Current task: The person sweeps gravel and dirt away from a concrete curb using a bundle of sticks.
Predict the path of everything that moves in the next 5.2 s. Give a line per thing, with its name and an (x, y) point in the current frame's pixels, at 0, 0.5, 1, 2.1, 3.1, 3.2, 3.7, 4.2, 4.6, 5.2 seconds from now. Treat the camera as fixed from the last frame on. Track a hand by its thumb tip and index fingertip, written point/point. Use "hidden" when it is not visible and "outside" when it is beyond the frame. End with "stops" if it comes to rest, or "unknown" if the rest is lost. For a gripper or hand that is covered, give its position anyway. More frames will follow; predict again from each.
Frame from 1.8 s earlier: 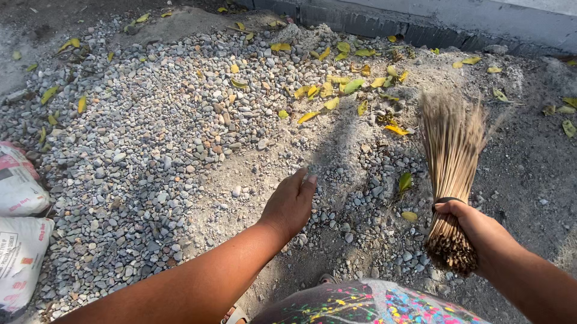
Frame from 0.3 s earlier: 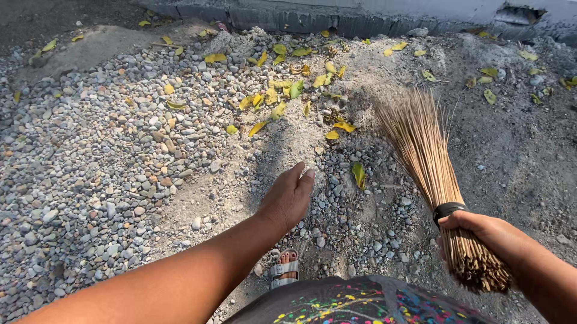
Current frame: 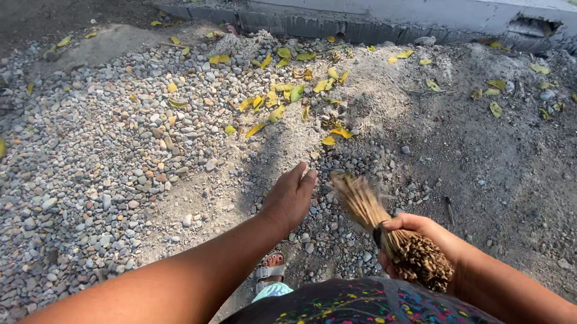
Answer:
stick broom with black band: (386, 230) (453, 223) (471, 216) (402, 84) outside outside (325, 10) outside (258, 18) outside
left hand: (313, 173)/(302, 166) (373, 198)/(352, 188) (386, 185)/(364, 176) (336, 113)/(321, 114) (313, 30)/(296, 49) (315, 16)/(299, 37) outside/(289, 18) outside/(268, 17) (229, 6)/(220, 24) outside/(208, 11)
right hand: (391, 233)/(387, 247) (470, 210)/(457, 239) (497, 244)/(495, 250) (413, 59)/(400, 86) outside outside outside/(327, 11) outside (246, 10)/(249, 23) outside

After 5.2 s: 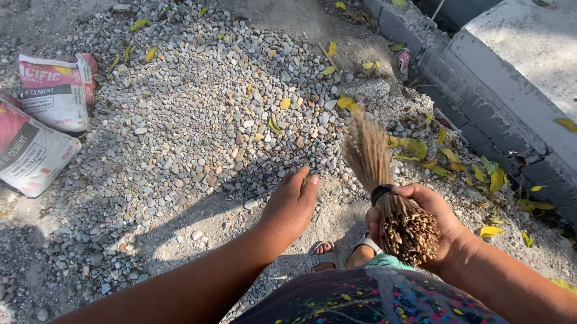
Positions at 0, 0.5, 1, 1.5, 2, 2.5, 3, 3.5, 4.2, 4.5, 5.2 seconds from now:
stick broom with black band: (383, 192) (424, 171) (449, 136) (488, 98) outside (571, 159) outside outside outside outside outside
left hand: (314, 178)/(303, 169) (327, 146)/(315, 142) (387, 109)/(368, 107) (441, 79)/(429, 77) (448, 46)/(437, 48) (541, 59)/(530, 60) outside outside outside outside outside
right hand: (399, 189)/(380, 203) (436, 169)/(417, 177) (480, 142)/(451, 142) (508, 100)/(487, 106) outside/(576, 145) outside outside outside outside outside outside

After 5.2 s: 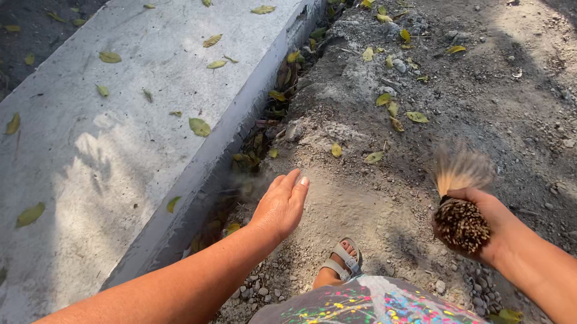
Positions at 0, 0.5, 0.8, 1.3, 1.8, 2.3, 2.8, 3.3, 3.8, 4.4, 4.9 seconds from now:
stick broom with black band: (460, 200) (344, 155) (446, 120) (369, 87) (471, 47) outside (524, 12) outside outside outside outside
left hand: (303, 181)/(294, 171) (330, 134)/(316, 131) (355, 86)/(340, 84) (329, 36)/(315, 38) (357, 9)/(341, 13) outside outside outside outside outside outside
right hand: (444, 195)/(440, 199) (354, 156)/(350, 174) (456, 133)/(449, 146) (368, 86)/(366, 98) (462, 50)/(458, 61) outside/(433, 2) (518, 4)/(513, 19) outside outside outside outside

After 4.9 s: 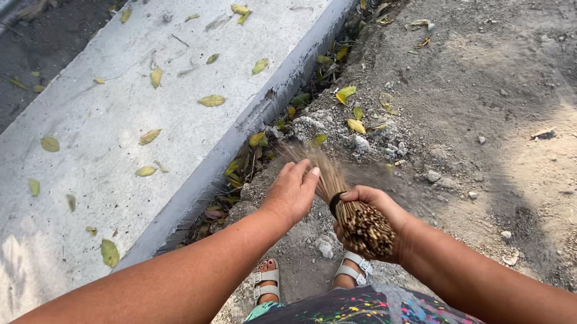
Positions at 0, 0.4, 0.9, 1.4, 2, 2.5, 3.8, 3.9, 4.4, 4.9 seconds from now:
stick broom with black band: (343, 202) (465, 181) (373, 169) (433, 154) (404, 65) (342, 88) (322, 75) (336, 81) (336, 63) (575, 27)
left hand: (315, 170)/(304, 159) (332, 155)/(318, 145) (330, 157)/(314, 150) (328, 105)/(317, 101) (289, 63)/(282, 66) (284, 68)/(277, 75) (288, 72)/(284, 78) (292, 72)/(287, 77) (303, 56)/(295, 63) (378, 1)/(364, 11)
right hand: (350, 193)/(343, 209) (454, 194)/(450, 209) (400, 174)/(386, 192) (428, 134)/(417, 143) (409, 65)/(406, 79) (361, 82)/(357, 100) (347, 70)/(337, 97) (350, 82)/(347, 106) (360, 52)/(347, 74) (574, 16)/(550, 28)

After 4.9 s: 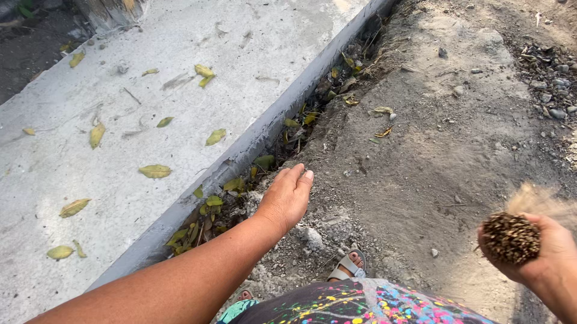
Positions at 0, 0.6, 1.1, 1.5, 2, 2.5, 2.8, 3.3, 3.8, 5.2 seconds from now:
stick broom with black band: (518, 227) (408, 146) (474, 92) (387, 54) (361, 63) outside outside outside outside outside
left hand: (308, 174)/(299, 165) (389, 132)/(373, 128) (367, 71)/(354, 73) (342, 51)/(333, 59) (313, 52)/(300, 64) outside/(318, 5) outside/(319, 13) outside outside outside
right hand: (517, 216)/(495, 214) (434, 152)/(418, 168) (468, 78)/(460, 88) (406, 42)/(397, 64) (363, 53)/(367, 62) outside outside outside outside outside

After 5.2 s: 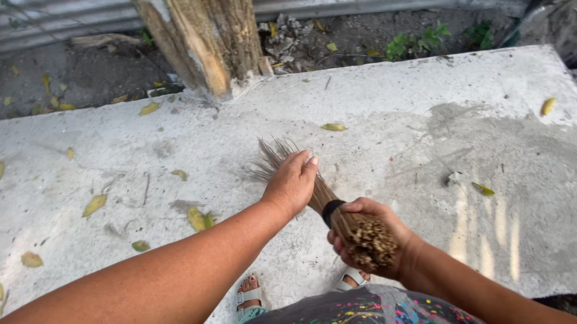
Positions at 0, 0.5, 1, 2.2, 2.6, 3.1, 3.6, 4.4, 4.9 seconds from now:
stick broom with black band: (329, 207) outside (465, 167) (557, 108) (459, 72) outside outside (468, 60) (435, 15)
left hand: (316, 157)/(306, 148) (388, 146)/(373, 140) (404, 146)/(386, 139) (415, 42)/(400, 49) (416, 41)/(397, 48) (547, 6)/(518, 17) (559, 19)/(527, 31) (439, 33)/(414, 47) (342, 43)/(324, 57)
right hand: (349, 205)/(338, 222) outside/(571, 241) (489, 195)/(473, 201) (554, 116)/(544, 131) (460, 66)/(450, 76) outside outside (467, 60)/(463, 75) (424, 7)/(418, 20)

